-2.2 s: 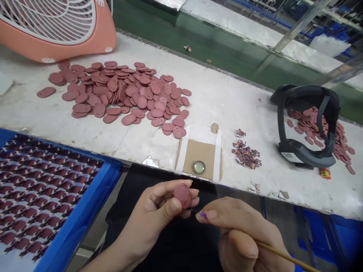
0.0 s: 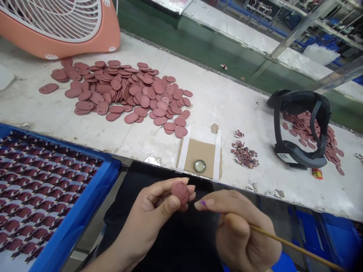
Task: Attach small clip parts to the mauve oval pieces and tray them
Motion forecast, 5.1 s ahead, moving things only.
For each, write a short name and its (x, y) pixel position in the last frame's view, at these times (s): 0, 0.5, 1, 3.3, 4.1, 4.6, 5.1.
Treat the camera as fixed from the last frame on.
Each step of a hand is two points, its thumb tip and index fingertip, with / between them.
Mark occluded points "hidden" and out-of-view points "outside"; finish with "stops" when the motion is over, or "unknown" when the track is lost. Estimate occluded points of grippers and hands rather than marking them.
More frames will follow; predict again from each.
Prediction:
wooden applicator stick with purple tip: (276, 211) (282, 189) (274, 224) (256, 134) (259, 251) (236, 263) (229, 261)
mauve oval piece: (180, 193) (179, 188) (181, 193) hidden (165, 215) (166, 221) (167, 217)
small maroon and white clip part: hidden hidden hidden (192, 115) (187, 201) (178, 219) (176, 218)

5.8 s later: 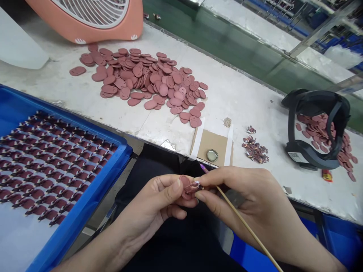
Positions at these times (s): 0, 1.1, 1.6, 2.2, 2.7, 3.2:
wooden applicator stick with purple tip: (242, 219) hidden hidden (232, 210) (249, 224) (251, 226)
mauve oval piece: (186, 187) (183, 206) (187, 222) (182, 180) (179, 183) (177, 182)
small maroon and white clip part: (193, 187) hidden hidden (189, 189) (184, 184) (182, 182)
left hand: (186, 179)/(195, 188) (190, 214)/(190, 194) (197, 228)/(192, 202) (185, 181)/(188, 179) (181, 179)/(182, 180) (178, 174)/(183, 178)

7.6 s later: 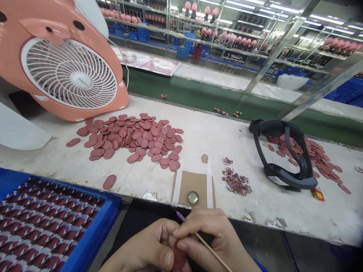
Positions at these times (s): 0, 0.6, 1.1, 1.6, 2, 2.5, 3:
wooden applicator stick with purple tip: (207, 246) (238, 202) (245, 255) (229, 259) (254, 209) (245, 234) (244, 235)
mauve oval piece: (179, 255) (166, 221) (176, 231) (175, 231) (172, 224) (176, 224) (175, 225)
left hand: (175, 260)/(184, 256) (167, 222)/(172, 214) (177, 239)/(182, 221) (179, 240)/(180, 221) (175, 229)/(177, 215) (180, 232)/(180, 214) (178, 233)/(179, 215)
right hand: (182, 242)/(176, 235) (204, 197)/(197, 198) (218, 256)/(198, 244) (197, 245)/(184, 245) (204, 201)/(197, 201) (209, 231)/(195, 228) (203, 227)/(192, 227)

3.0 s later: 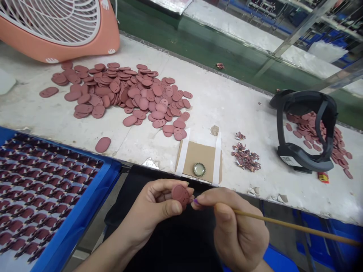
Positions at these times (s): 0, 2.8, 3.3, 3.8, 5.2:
wooden applicator stick with purple tip: (278, 222) hidden hidden hidden (231, 261)
mauve oval piece: (180, 196) hidden hidden hidden (175, 221)
small maroon and white clip part: hidden (160, 30) (174, 31) (217, 155) (184, 223)
right hand: (217, 204)/(202, 203) (211, 51)/(214, 53) (170, 30)/(174, 29) (214, 152)/(208, 144) (191, 230)/(184, 228)

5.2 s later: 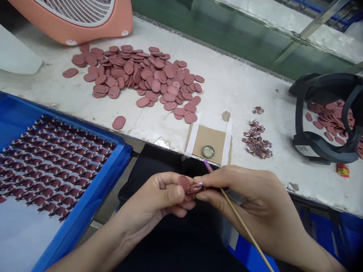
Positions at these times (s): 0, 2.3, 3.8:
wooden applicator stick with purple tip: (239, 218) (235, 235) (259, 212)
mauve oval piece: (185, 187) (185, 209) (171, 185)
small maroon and white clip part: (195, 187) (199, 226) (175, 177)
left hand: (189, 190)/(189, 191) (199, 236)/(192, 205) (167, 178)/(177, 180)
right hand: (200, 194)/(195, 189) (201, 220)/(194, 219) (189, 176)/(183, 161)

